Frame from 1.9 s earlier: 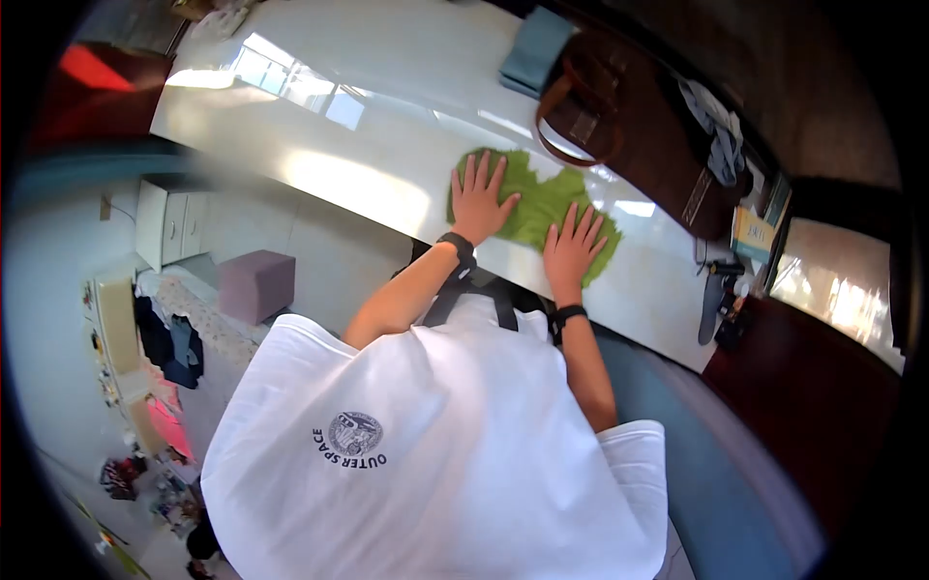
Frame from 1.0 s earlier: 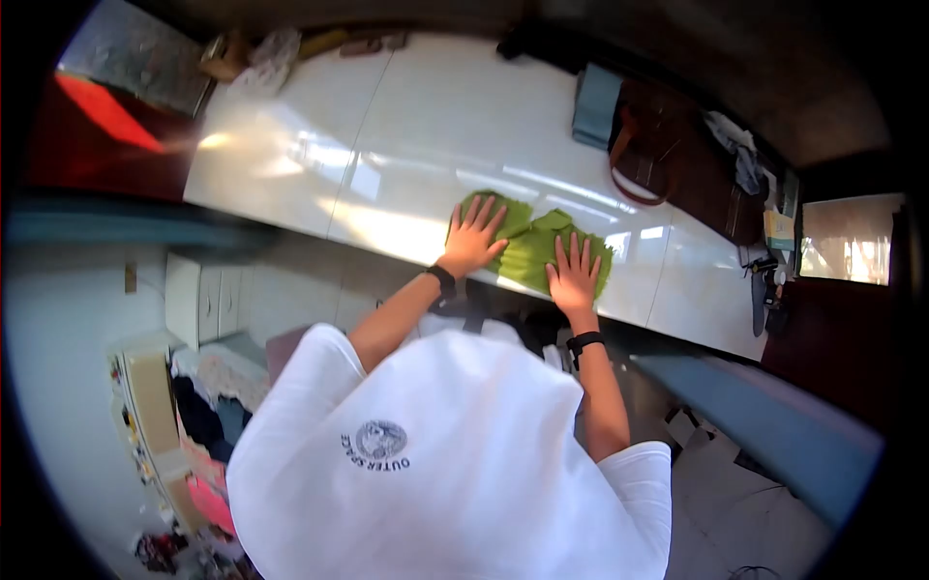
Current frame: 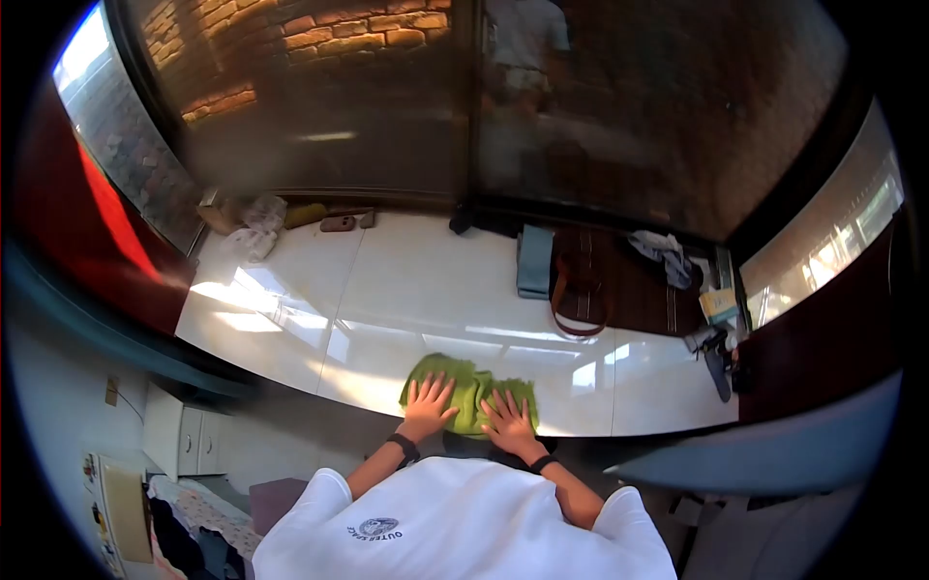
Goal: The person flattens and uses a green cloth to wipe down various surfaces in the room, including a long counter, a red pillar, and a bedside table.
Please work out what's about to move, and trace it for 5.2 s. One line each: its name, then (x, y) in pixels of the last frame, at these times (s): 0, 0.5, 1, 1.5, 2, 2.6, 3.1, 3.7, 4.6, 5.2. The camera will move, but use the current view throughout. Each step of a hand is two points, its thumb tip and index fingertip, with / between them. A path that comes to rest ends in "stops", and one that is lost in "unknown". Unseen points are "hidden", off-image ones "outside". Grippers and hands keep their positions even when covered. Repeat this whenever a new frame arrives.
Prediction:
green cloth: (469, 396) (467, 361) (471, 352) (473, 394) (459, 398) (424, 382) (325, 374) (260, 322) (201, 371) (155, 417)
left hand: (457, 410)/(451, 379) (463, 378)/(456, 353) (460, 363)/(449, 338) (459, 402)/(452, 378) (457, 404)/(452, 382) (413, 393)/(419, 370) (316, 395)/(313, 376) (258, 335)/(244, 320) (208, 390)/(204, 375) (162, 432)/(153, 426)
right hand: (483, 429)/(484, 401) (468, 395)/(473, 365) (482, 374)/(493, 346) (496, 421)/(495, 396) (467, 446)/(468, 416) (417, 430)/(429, 398) (334, 419)/(334, 387) (259, 351)/(266, 325) (203, 398)/(198, 374) (161, 421)/(153, 404)

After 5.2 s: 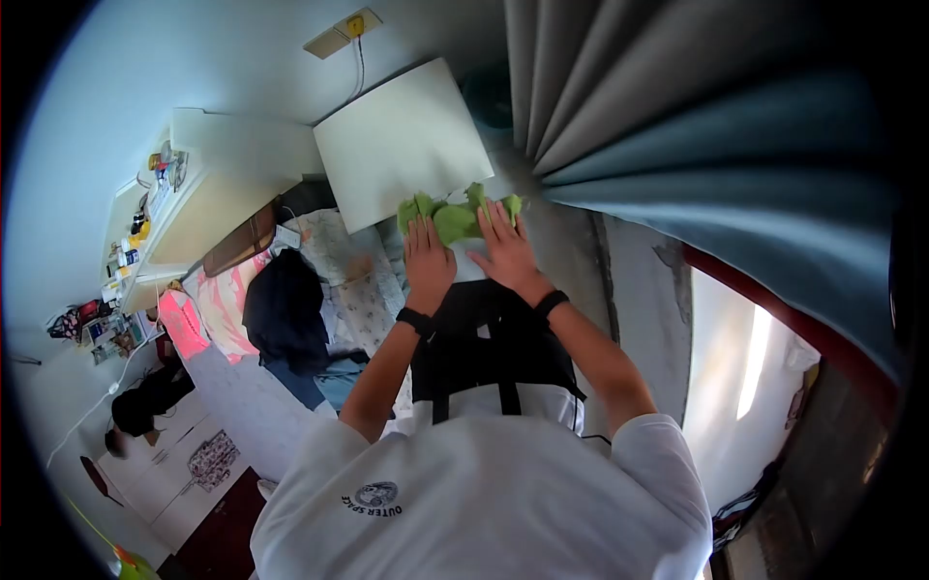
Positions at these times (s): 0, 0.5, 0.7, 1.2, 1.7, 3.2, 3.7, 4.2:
green cloth: (456, 219) (428, 168) (423, 179) (419, 200) (441, 165) hidden hidden (373, 199)
left hand: (445, 248)/(429, 218) (421, 186)/(403, 167) (414, 195)/(398, 176) (419, 200)/(402, 182) (449, 183)/(442, 157) unknown
right hand: (471, 252)/(483, 207) (444, 186)/(450, 164) (446, 182)/(448, 164) (450, 187)/(452, 170) (467, 158)/(474, 145) unknown

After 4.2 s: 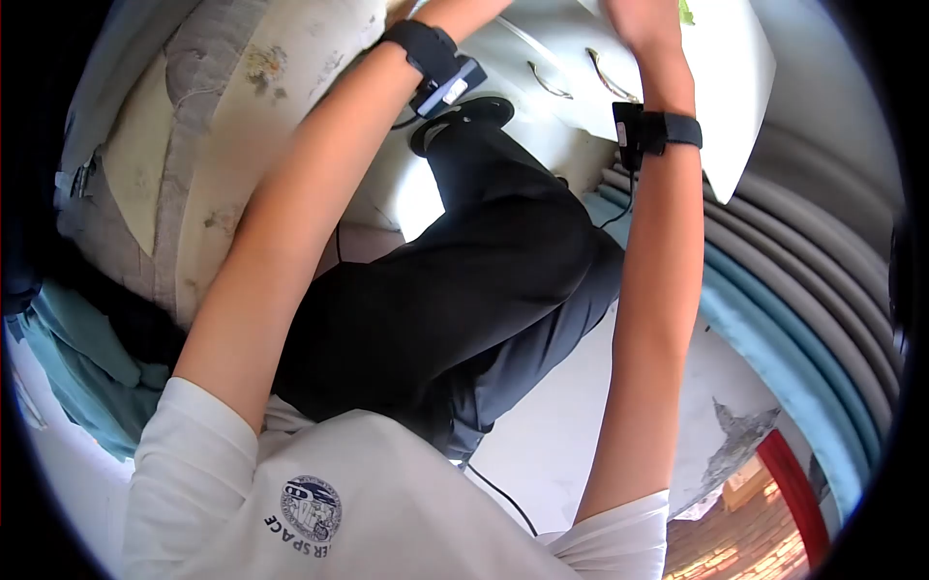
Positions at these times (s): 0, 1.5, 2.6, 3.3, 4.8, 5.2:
green cloth: (685, 12) outside (716, 16) (734, 31) (711, 100) (715, 143)
left hand: outside outside (713, 46)/(716, 8) (745, 89)/(731, 47) (668, 100)/(708, 86) (681, 125)/(720, 130)
right hand: outside outside (722, 39)/(735, 30) (735, 38)/(746, 28) (732, 136)/(740, 126) (725, 186)/(714, 187)

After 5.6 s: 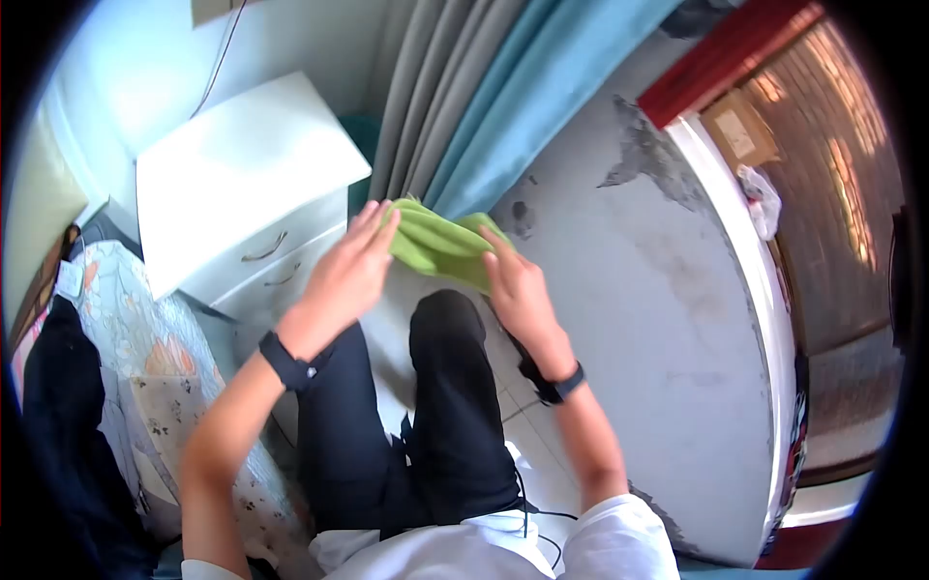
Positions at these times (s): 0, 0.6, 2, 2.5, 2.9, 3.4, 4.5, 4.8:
green cloth: (440, 245) (753, 289) (756, 315) (758, 312) (758, 315) (755, 301) (758, 308) (755, 318)
left hand: (381, 255)/(395, 210) (736, 282)/(756, 246) (739, 277)/(745, 263) (743, 291)/(753, 287) (747, 301)/(754, 282) (743, 281)/(749, 260) (745, 311)/(755, 294) (741, 295)/(750, 277)
right hand: (488, 258)/(488, 232) (765, 308)/(771, 304) (765, 339)/(766, 331) (757, 333)/(762, 328) (757, 340)/(764, 333) (757, 325)/(758, 318) (755, 319)/(747, 322) (766, 342)/(758, 345)

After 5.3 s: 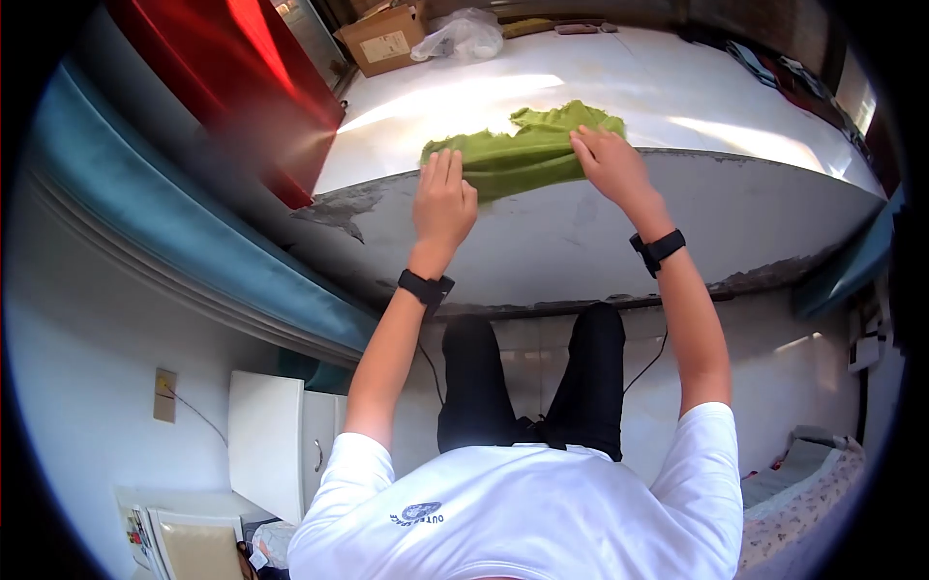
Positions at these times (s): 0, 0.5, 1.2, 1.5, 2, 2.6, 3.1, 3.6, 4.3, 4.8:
green cloth: (521, 154) (521, 144) (529, 136) (532, 147) (552, 150) (583, 122) (595, 125) (599, 103) (736, 136) (759, 146)
left hand: (463, 183)/(456, 154) (474, 190)/(460, 151) (496, 182)/(480, 148) (516, 180)/(489, 163) (506, 179)/(500, 160) (576, 137)/(542, 119) (581, 145)/(551, 119) (605, 126)/(580, 102) (741, 165)/(722, 132) (768, 171)/(739, 143)
right hand: (576, 144)/(575, 138) (569, 144)/(570, 129) (559, 155)/(560, 137) (572, 174)/(561, 142) (591, 148)/(588, 130) (614, 131)/(613, 117) (635, 135)/(628, 121) (622, 110)/(618, 102) (764, 153)/(752, 144) (776, 157)/(770, 146)

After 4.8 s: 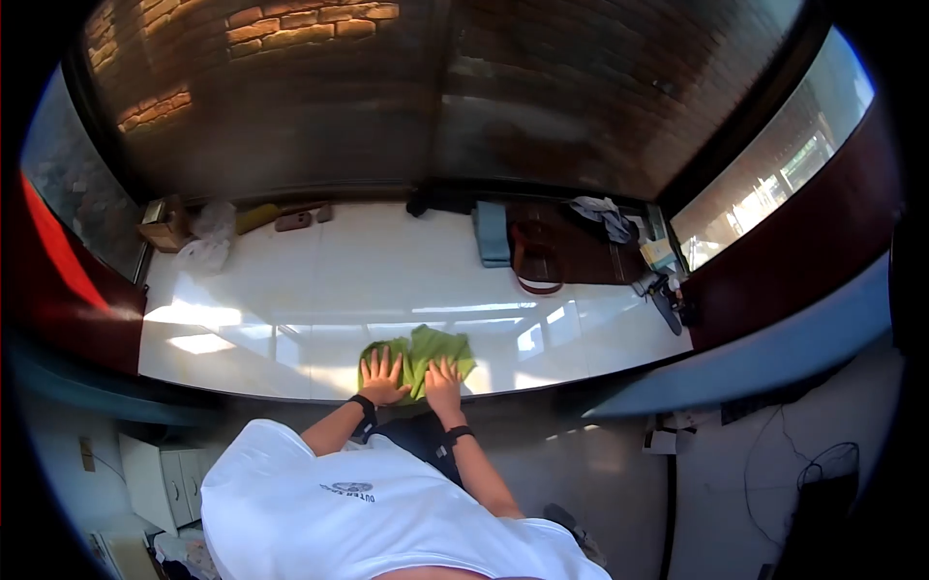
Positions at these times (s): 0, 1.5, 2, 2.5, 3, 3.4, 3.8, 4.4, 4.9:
green cloth: (417, 361) (581, 341) (593, 333) (581, 330) (592, 348) (595, 346) (596, 345) (614, 348) (614, 342)
left hand: (411, 388)/(399, 354) (575, 356)/(577, 330) (584, 345)/(570, 323) (571, 351)/(567, 328) (569, 369)/(562, 365) (536, 468)/(527, 466) (562, 460)/(552, 461) (607, 358)/(599, 343) (603, 344)/(607, 325)
right hand: (428, 375)/(432, 359) (597, 359)/(590, 347) (615, 355)/(609, 334) (599, 348)/(593, 332) (606, 355)/(600, 342) (604, 357)/(599, 341) (605, 358)/(600, 343) (617, 365)/(616, 347) (617, 363)/(616, 344)

